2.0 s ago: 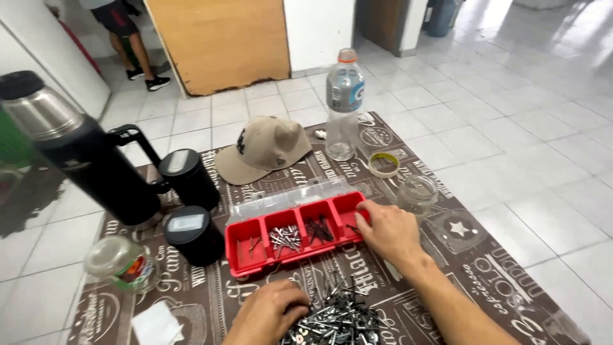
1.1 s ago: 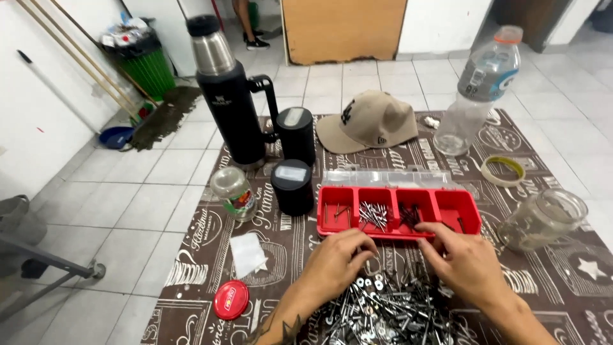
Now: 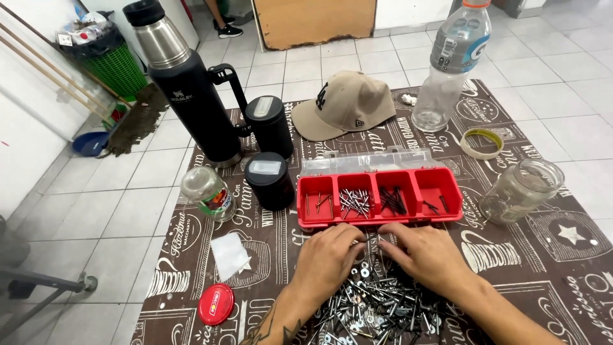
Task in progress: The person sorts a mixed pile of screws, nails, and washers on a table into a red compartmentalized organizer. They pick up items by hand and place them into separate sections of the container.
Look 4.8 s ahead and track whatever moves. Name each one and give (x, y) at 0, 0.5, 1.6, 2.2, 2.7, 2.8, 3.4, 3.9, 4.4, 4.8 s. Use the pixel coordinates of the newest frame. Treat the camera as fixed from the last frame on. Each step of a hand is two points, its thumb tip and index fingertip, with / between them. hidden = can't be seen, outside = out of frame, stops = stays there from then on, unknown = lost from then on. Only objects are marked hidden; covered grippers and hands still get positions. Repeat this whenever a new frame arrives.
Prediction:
left hand: (364, 248)/(365, 242) (372, 255)/(377, 246) (372, 257)/(375, 254) (376, 263)/(381, 256) (377, 264)/(382, 258) (377, 264)/(383, 259) (370, 249)/(378, 243) (363, 243)/(369, 233) (365, 249)/(370, 248) (366, 248)/(369, 245)
right hand: (379, 248)/(380, 232) (396, 240)/(392, 245) (398, 288)/(390, 284) (408, 292)/(413, 296) (410, 292)/(418, 292) (407, 291)/(415, 294) (394, 263)/(387, 260) (402, 253)/(399, 254) (419, 215)/(417, 204) (397, 279)/(394, 268)

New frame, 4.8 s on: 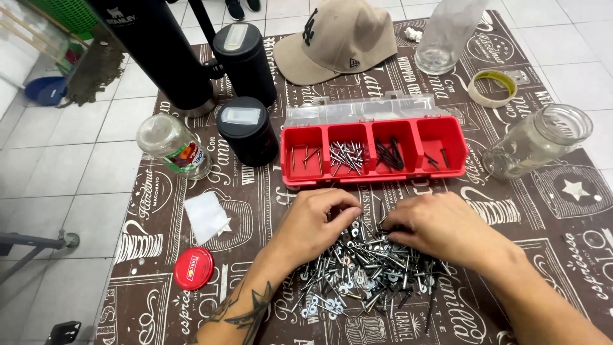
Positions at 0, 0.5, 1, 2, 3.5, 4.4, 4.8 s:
thin dark screw: hidden (376, 217) (378, 202) hidden hidden hidden hidden
left hand: (358, 212)/(362, 208) (369, 226)/(376, 214) (358, 219)/(360, 210) (361, 217)/(364, 209) (358, 210)/(359, 209) (361, 214)/(364, 212) (362, 214)/(367, 211)
right hand: (389, 242)/(387, 230) (384, 226)/(375, 214) (394, 211)/(387, 199) (418, 174)/(418, 150) (395, 309)/(381, 299) (424, 318)/(443, 314) (426, 312)/(434, 312)

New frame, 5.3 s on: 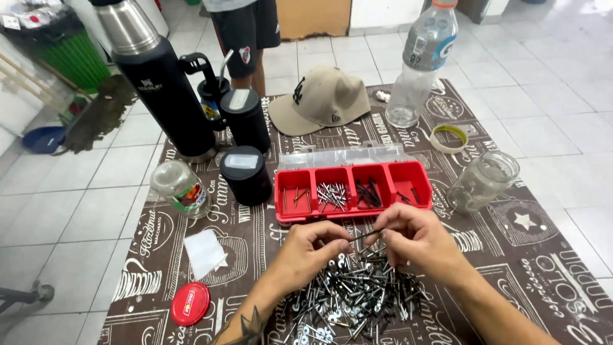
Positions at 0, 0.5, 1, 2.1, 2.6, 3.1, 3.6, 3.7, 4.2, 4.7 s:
long black screw: (365, 236) (350, 227) (348, 232) (336, 235) hidden hidden hidden hidden hidden hidden
left hand: (348, 246)/(355, 243) (332, 238)/(336, 231) (337, 241)/(337, 232) unknown
right hand: (384, 237)/(378, 233) (368, 227)/(360, 225) (361, 232)/(365, 248) (349, 238)/(351, 245) unknown

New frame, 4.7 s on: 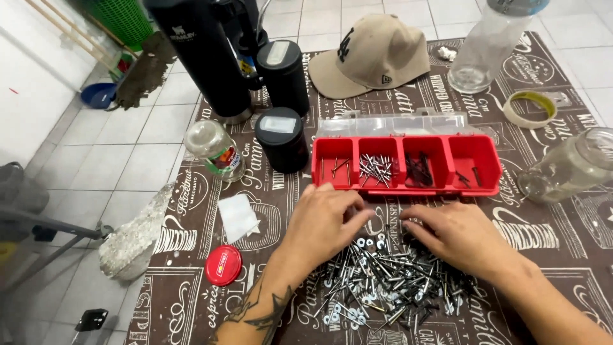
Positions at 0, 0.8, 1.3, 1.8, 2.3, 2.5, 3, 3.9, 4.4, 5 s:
left hand: (371, 215)/(364, 213) (377, 290)/(385, 277) (375, 254)/(362, 263) (378, 247)/(395, 222) (380, 209)/(378, 210) (392, 229)/(390, 230) (382, 215)/(384, 212) (381, 221)/(382, 220) stops
right hand: (408, 228)/(406, 229) (399, 227)/(393, 217) (403, 214)/(396, 207) unknown

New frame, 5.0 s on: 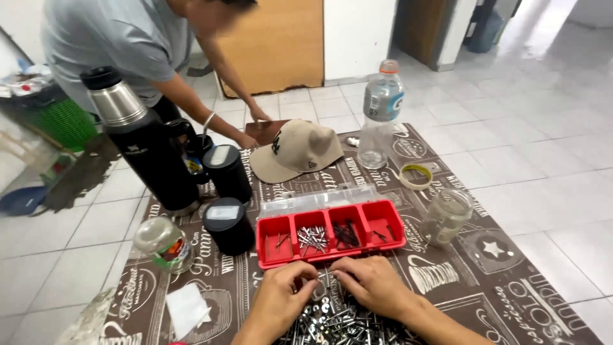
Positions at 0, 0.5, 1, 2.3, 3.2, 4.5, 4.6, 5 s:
right hand: (333, 275)/(330, 273) (338, 275)/(333, 279) (338, 281)/(338, 291) (354, 282)/(356, 278) (354, 266)/(349, 262) (363, 303)/(356, 300) (363, 302)/(355, 296) (366, 300)/(358, 295)

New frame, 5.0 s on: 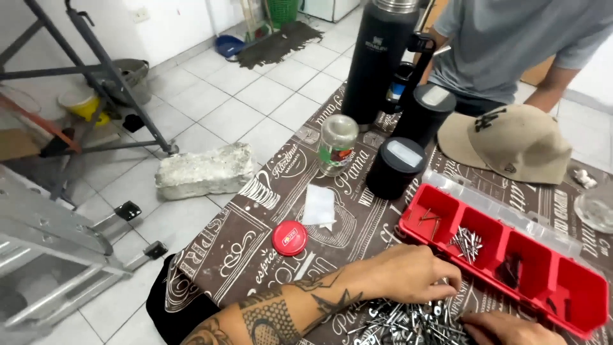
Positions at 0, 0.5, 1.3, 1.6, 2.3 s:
left hand: (455, 294)/(454, 297) (452, 288)/(459, 287) (436, 292)/(430, 295) (467, 311)/(454, 301) (466, 300)/(472, 294)
right hand: (465, 333)/(458, 320) (482, 314)/(480, 308) (443, 315)/(447, 295) (451, 312)/(452, 308) (466, 303)/(462, 293)

